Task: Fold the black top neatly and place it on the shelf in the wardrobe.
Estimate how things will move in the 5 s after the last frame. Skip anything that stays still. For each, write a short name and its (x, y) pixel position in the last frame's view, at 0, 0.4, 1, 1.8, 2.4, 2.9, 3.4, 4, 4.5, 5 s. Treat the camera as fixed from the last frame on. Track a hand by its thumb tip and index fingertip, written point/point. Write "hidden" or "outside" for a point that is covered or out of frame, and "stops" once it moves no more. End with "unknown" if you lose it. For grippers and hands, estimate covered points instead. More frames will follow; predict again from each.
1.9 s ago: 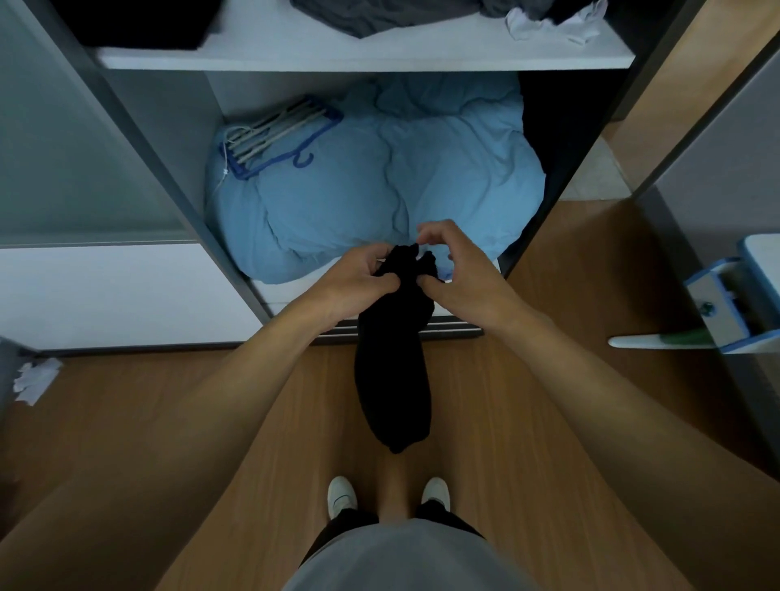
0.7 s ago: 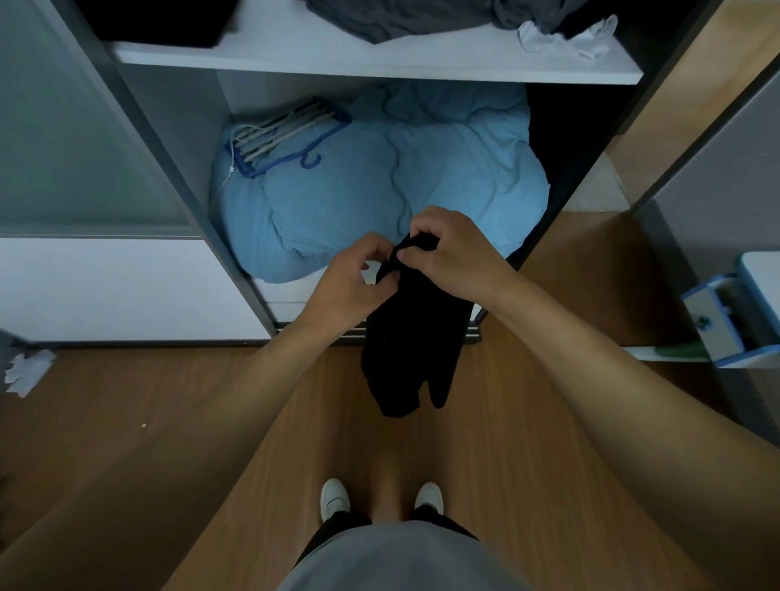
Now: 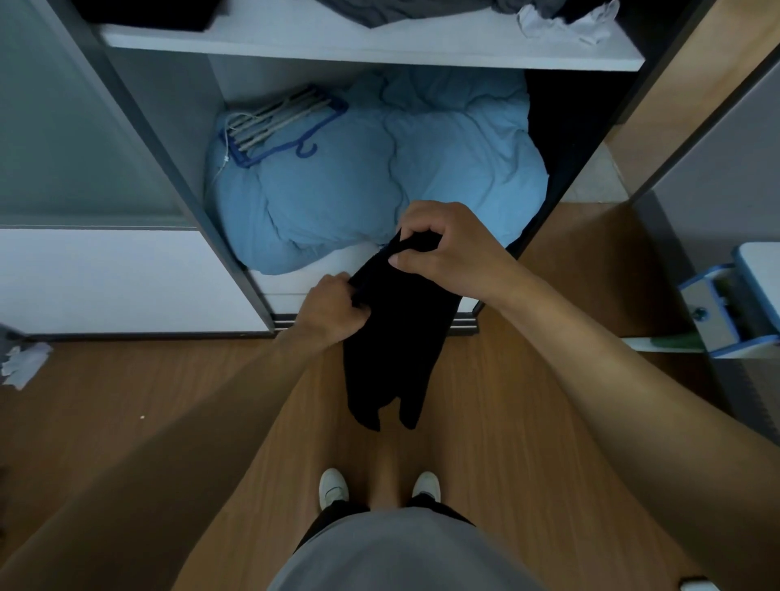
black top: (397, 323) (382, 336) (374, 336) (377, 333) (374, 331) (373, 320) (372, 327) (385, 333) (383, 327) (382, 350)
left hand: (361, 306)/(350, 300) (318, 292)/(323, 301) (287, 308)/(303, 294) (308, 305)/(329, 296) (292, 282)/(310, 281) (328, 307)/(323, 314) (310, 317)/(307, 323) (291, 313)/(294, 305) (290, 300)/(298, 291) (289, 312)/(301, 302)
right hand: (396, 260)/(411, 260) (387, 268)/(378, 269) (408, 299)/(413, 304) (430, 299)/(430, 287) (373, 292)/(395, 286) (408, 252)/(392, 251) (415, 278)/(410, 285) (461, 283)/(455, 285) (417, 292)/(440, 307) (436, 297)/(432, 312)

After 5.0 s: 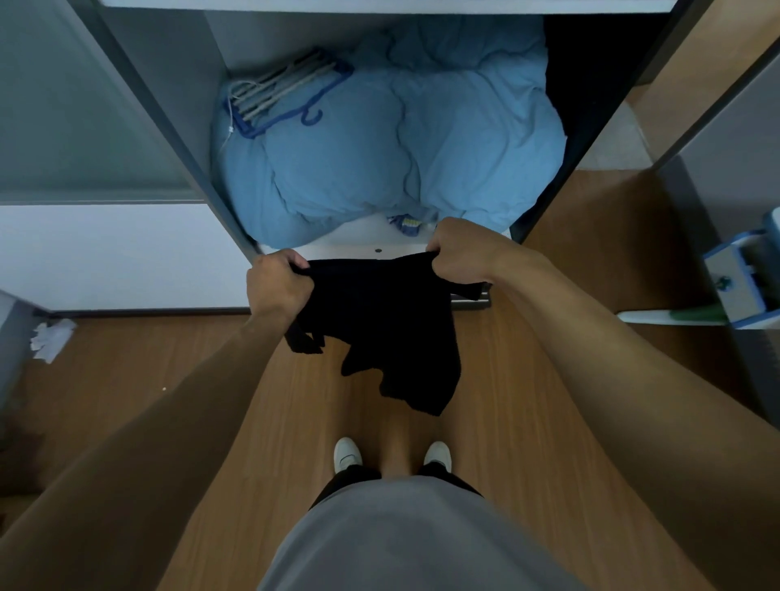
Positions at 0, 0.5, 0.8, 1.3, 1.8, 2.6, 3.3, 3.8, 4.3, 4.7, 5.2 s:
black top: (390, 317) (393, 324) (396, 322) (401, 322) (404, 305) (405, 317) (414, 294) (402, 303) (411, 303) (401, 283) (425, 320)
left hand: (297, 280)/(309, 270) (300, 273)/(324, 263) (321, 261)/(344, 254) (382, 269)/(380, 261) (373, 253)/(396, 256) (383, 266)/(391, 283) (345, 247)/(356, 269) (365, 259)/(389, 273) (388, 226)/(421, 238) (362, 200)/(396, 218) (392, 260)/(400, 261)
right hand: (445, 261)/(441, 277) (394, 301)/(403, 304) (394, 298)/(397, 298) (389, 258)/(381, 258) (378, 250)/(375, 252) (419, 294)/(439, 270) (455, 281)/(460, 274) (443, 193)/(440, 204) (450, 250)/(416, 282) (424, 284)/(421, 276) (439, 249)/(432, 245)

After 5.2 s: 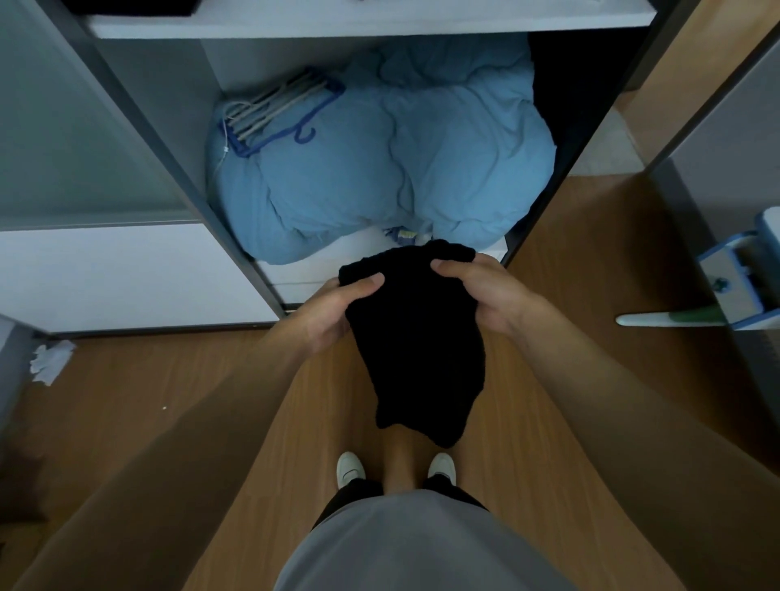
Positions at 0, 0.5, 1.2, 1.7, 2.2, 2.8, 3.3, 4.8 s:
black top: (419, 335) (413, 305) (404, 307) (405, 317) (396, 303) (406, 305) (409, 299) (379, 309)
left hand: (384, 277)/(393, 277) (375, 244)/(385, 259) (369, 261)/(388, 262) (366, 246)/(377, 260) (343, 256)/(352, 258) (359, 241)/(371, 245) (365, 231)/(375, 235) (304, 214)/(316, 235)
right hand: (430, 264)/(424, 259) (462, 247)/(444, 252) (428, 263)/(423, 256) (446, 248)/(435, 254) (433, 266)/(427, 260) (441, 249)/(433, 246) (456, 236)/(444, 239) (395, 284)/(397, 288)

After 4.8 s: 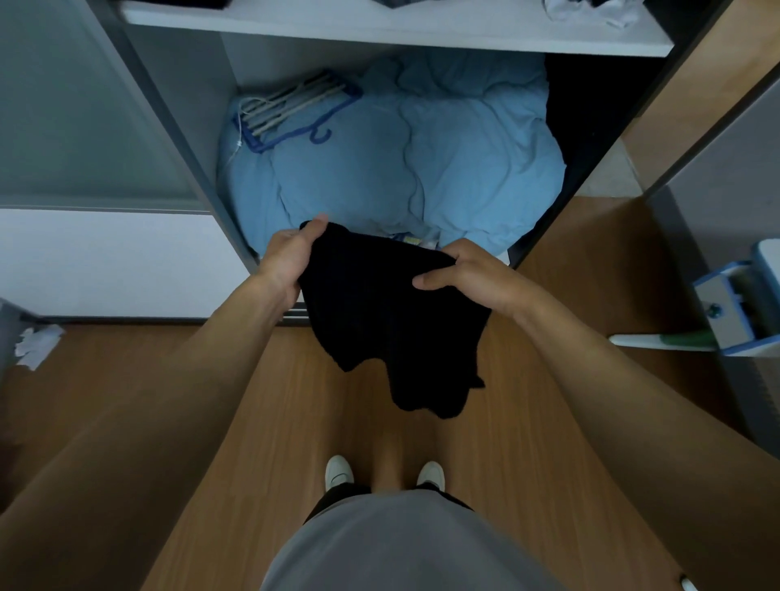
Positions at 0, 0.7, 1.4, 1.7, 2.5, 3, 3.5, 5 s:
black top: (397, 311) (399, 295) (379, 295) (361, 314) (346, 309) (341, 302) (391, 194) outside
left hand: (329, 213)/(337, 234) (356, 257)/(366, 260) (333, 227)/(361, 242) (321, 231)/(332, 257) (291, 305)/(297, 258) (264, 289)/(278, 272) (315, 186)/(313, 181) outside
right hand: (416, 288)/(421, 291) (424, 251)/(413, 251) (455, 268)/(427, 269) (420, 267)/(415, 269) (375, 250)/(377, 260) (397, 286)/(398, 282) (460, 155)/(460, 147) outside

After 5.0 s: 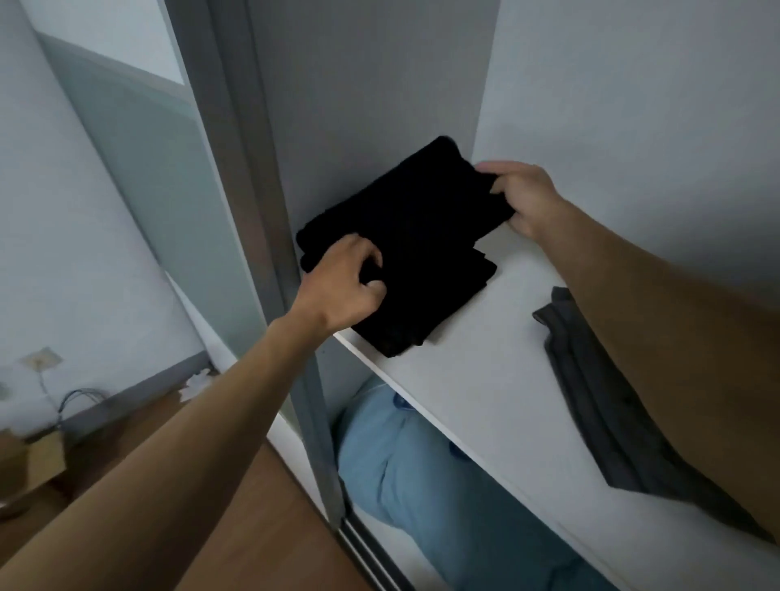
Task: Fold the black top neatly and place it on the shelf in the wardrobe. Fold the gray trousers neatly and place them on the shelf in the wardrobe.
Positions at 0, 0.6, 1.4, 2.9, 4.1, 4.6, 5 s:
black top: (408, 213) (392, 244) (407, 252) stops
gray trousers: (615, 420) (615, 420) outside outside outside outside outside
left hand: (375, 285)/(378, 271) (388, 264)/(381, 239) (719, 472)/(729, 426) outside outside outside outside
right hand: (494, 201)/(472, 186) (424, 229)/(430, 224) outside outside outside outside outside

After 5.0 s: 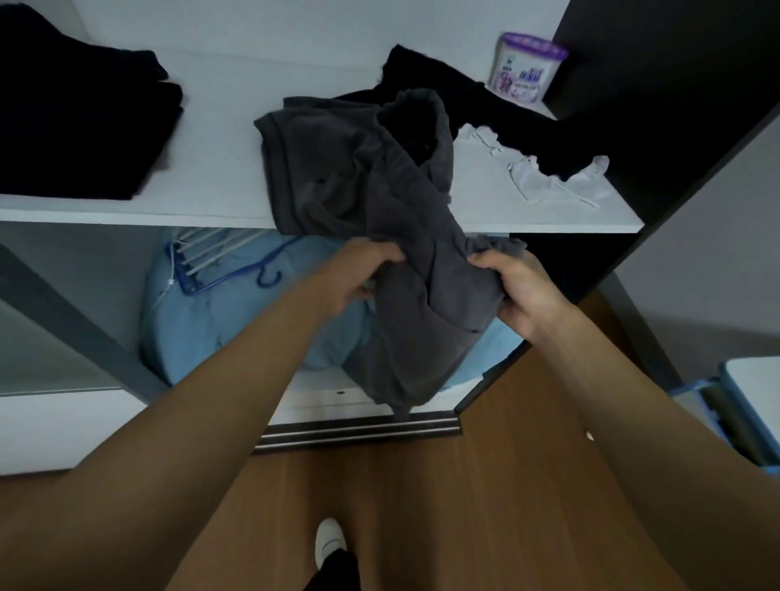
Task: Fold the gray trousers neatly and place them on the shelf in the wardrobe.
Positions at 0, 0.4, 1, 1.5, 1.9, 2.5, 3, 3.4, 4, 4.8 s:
gray trousers: (408, 244) (467, 299) (510, 517) outside outside (451, 585) outside (412, 564) (396, 534) (405, 518)
left hand: (403, 255)/(406, 254) (491, 283)/(473, 287) (531, 452)/(512, 436) (506, 580)/(499, 571) (359, 537)/(381, 513) (401, 588)/(397, 522) (401, 510)/(382, 537) (383, 482)/(388, 483) (344, 425)/(365, 431) (342, 415)/(352, 415)
right hand: (466, 262)/(459, 248) (511, 352)/(492, 335) (579, 448)/(572, 420) (522, 502)/(547, 519) (466, 553)/(517, 562) (439, 491)/(494, 515) (436, 479)/(484, 500) (428, 438)/(468, 455) (396, 509)/(396, 474) (463, 440)/(462, 392)

